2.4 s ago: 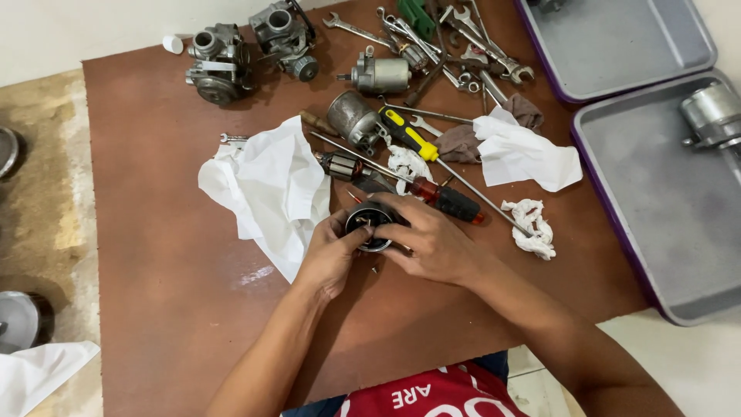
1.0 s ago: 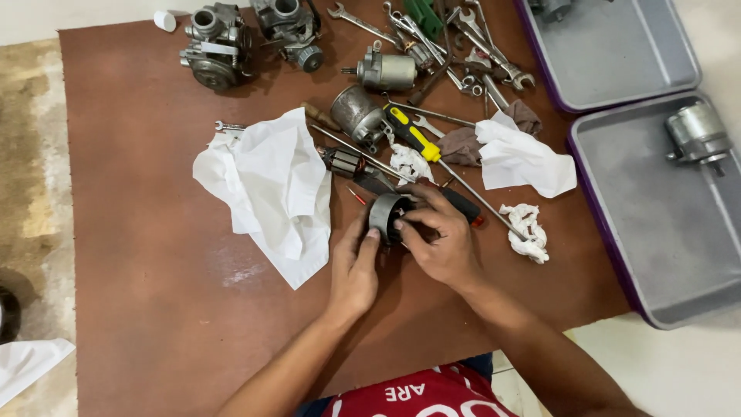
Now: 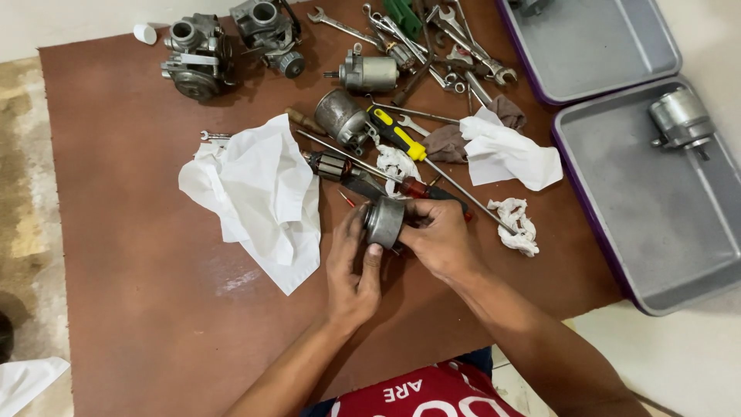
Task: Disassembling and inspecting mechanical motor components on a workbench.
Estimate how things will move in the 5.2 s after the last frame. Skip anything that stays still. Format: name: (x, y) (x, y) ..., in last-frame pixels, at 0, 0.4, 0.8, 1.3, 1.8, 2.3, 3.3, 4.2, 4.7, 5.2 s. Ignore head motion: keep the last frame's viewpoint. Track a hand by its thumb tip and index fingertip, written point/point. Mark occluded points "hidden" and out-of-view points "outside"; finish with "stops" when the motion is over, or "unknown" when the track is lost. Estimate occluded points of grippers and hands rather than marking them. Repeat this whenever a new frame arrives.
round metal motor end cap with brushes: (386, 222) (386, 227) (388, 229) (390, 231) (408, 253) (411, 276) (409, 263) (397, 254) (401, 271) (419, 292)
left hand: (379, 243)/(367, 207) (380, 249)/(367, 213) (379, 254)/(366, 219) (384, 257)/(369, 221) (426, 291)/(383, 249) (425, 307)/(384, 272) (413, 290)/(395, 244) (405, 288)/(387, 237) (406, 304)/(391, 246) (412, 337)/(403, 273)
right hand: (379, 221)/(384, 216) (380, 223)/(395, 205) (376, 230)/(384, 202) (372, 234)/(381, 202) (422, 267)/(397, 200) (419, 274)/(403, 255) (437, 266)/(397, 234) (395, 256)/(384, 223) (411, 285)/(389, 239) (399, 370)/(388, 314)

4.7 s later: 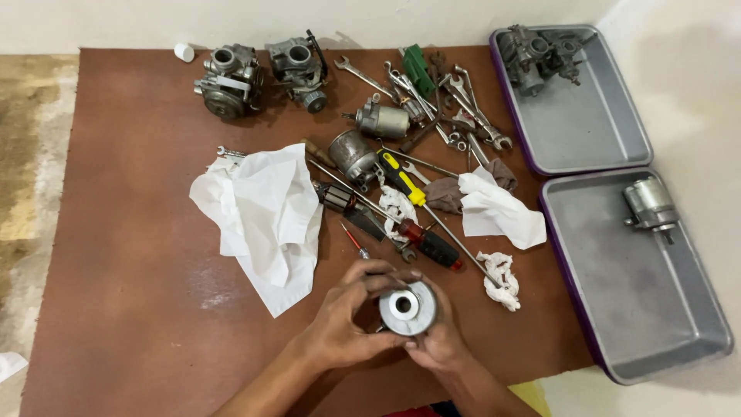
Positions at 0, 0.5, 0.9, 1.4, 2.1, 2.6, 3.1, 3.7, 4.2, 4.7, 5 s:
round metal motor end cap with brushes: (408, 308) (420, 331) (424, 337) (408, 284) (372, 268) (376, 271) (374, 270) (380, 283) (389, 289) (401, 298) (404, 305)
left hand: (409, 341)/(402, 282) (414, 373)/(413, 309) (417, 376)/(421, 318) (400, 344)/(375, 254) (344, 279)/(357, 255) (346, 289)/(352, 258) (353, 292)/(356, 260) (361, 309)/(368, 264) (364, 310)/(376, 277) (376, 318)/(388, 283) (380, 323)/(391, 297)
right hand: (416, 323)/(397, 277) (389, 410)/(383, 352) (398, 413)/(398, 359) (405, 296)/(417, 255) (374, 266)/(391, 241) (382, 267)/(406, 247) (381, 271)/(407, 244) (385, 282)/(414, 262) (405, 281)/(420, 266) (420, 299)/(439, 278) (421, 305)/(441, 286)

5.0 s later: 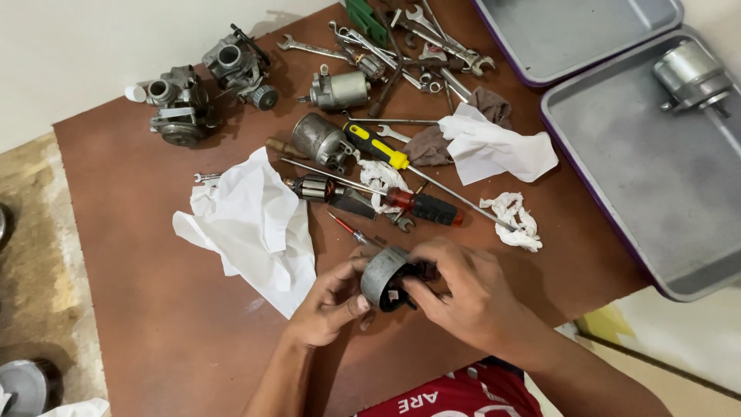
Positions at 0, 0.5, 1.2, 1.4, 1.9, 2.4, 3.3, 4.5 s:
round metal motor end cap with brushes: (390, 279) (381, 262) (367, 267) (365, 266) (361, 267) (365, 272) (369, 269) (378, 274)
left hand: (370, 302)/(384, 271) (372, 289)/(374, 252) (371, 299)/(361, 261) (371, 299)/(360, 261) (358, 299)/(348, 260) (363, 300)/(360, 260) (360, 298)/(353, 257) (355, 297)/(360, 267)
right hand: (409, 275)/(417, 253) (387, 265)/(395, 232) (385, 267)/(400, 247) (385, 268)/(394, 245) (381, 270)/(396, 256) (378, 274)/(400, 259) (392, 271)/(405, 256) (392, 283)/(411, 263)

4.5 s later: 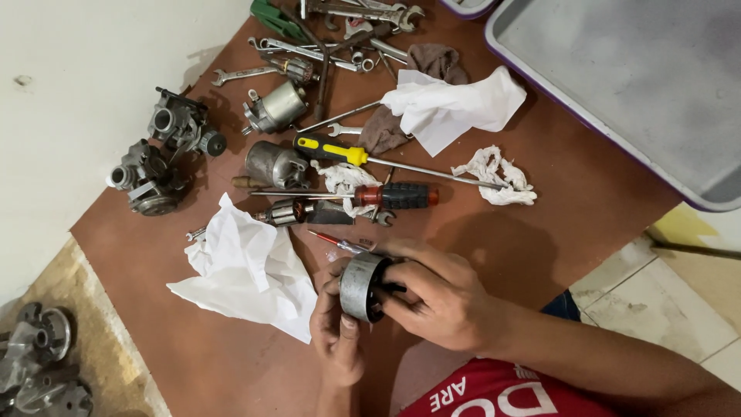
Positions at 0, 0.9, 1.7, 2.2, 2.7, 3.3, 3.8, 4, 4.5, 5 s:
round metal motor end cap with brushes: (366, 287) (361, 286) (325, 284) (332, 282) (339, 281) (332, 276) (344, 269) (345, 267) (352, 263) (353, 262)
left hand: (351, 315)/(356, 280) (357, 315)/(355, 274) (310, 305)/(327, 279) (315, 300)/(332, 269) (319, 301)/(338, 276) (308, 292)/(328, 279) (326, 284)/(342, 271) (331, 281)/(346, 264) (336, 276)/(352, 258) (337, 274)/(353, 258)
right hand: (379, 293)/(386, 272) (379, 288)/(382, 269) (354, 290)/(345, 274) (354, 285)/(343, 273) (358, 278)/(345, 275) (352, 271)/(343, 266) (346, 270)/(358, 265) (357, 270)/(361, 266) (363, 263)/(365, 255) (366, 265)/(359, 256)

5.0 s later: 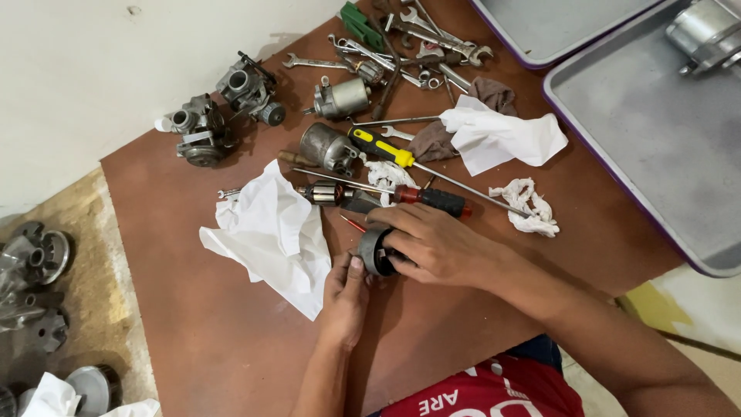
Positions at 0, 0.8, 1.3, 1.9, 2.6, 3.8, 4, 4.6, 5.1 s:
left hand: (359, 259)/(374, 250) (370, 261)/(376, 251) (373, 261)/(382, 254) (377, 261)/(380, 251) (376, 262)/(380, 251) (343, 256)/(365, 254) (344, 260)/(365, 252) (345, 277)/(365, 259) (354, 275)/(369, 256)
right hand: (393, 254)/(391, 243) (398, 243)/(398, 238) (399, 247)/(402, 246) (399, 249)/(399, 248) (400, 250)/(398, 244) (409, 219)/(406, 214) (388, 267)/(399, 233) (383, 263)/(399, 238) (394, 249)/(401, 244)

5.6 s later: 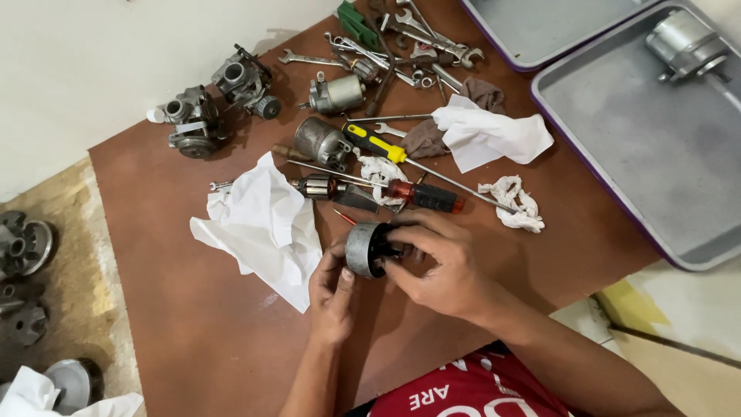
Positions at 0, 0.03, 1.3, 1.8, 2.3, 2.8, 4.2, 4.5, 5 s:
round metal motor end cap with brushes: (369, 250) (369, 249) (372, 212) (372, 205) (360, 222) (341, 253) (353, 246) (355, 247) (359, 249)
left hand: (346, 265)/(362, 248) (349, 267)/(361, 248) (350, 235)/(358, 208) (357, 230)/(361, 209) (355, 249)/(354, 225) (328, 274)/(334, 253) (336, 222)/(348, 251) (339, 221)/(350, 249) (344, 222)/(355, 250)
right hand: (381, 253)/(386, 239) (385, 255)/(387, 238) (391, 211)/(392, 202) (388, 201)/(386, 189) (374, 225)/(378, 208) (355, 251)/(354, 242) (371, 245)/(364, 241) (373, 247)/(362, 243) (372, 237)/(366, 240)

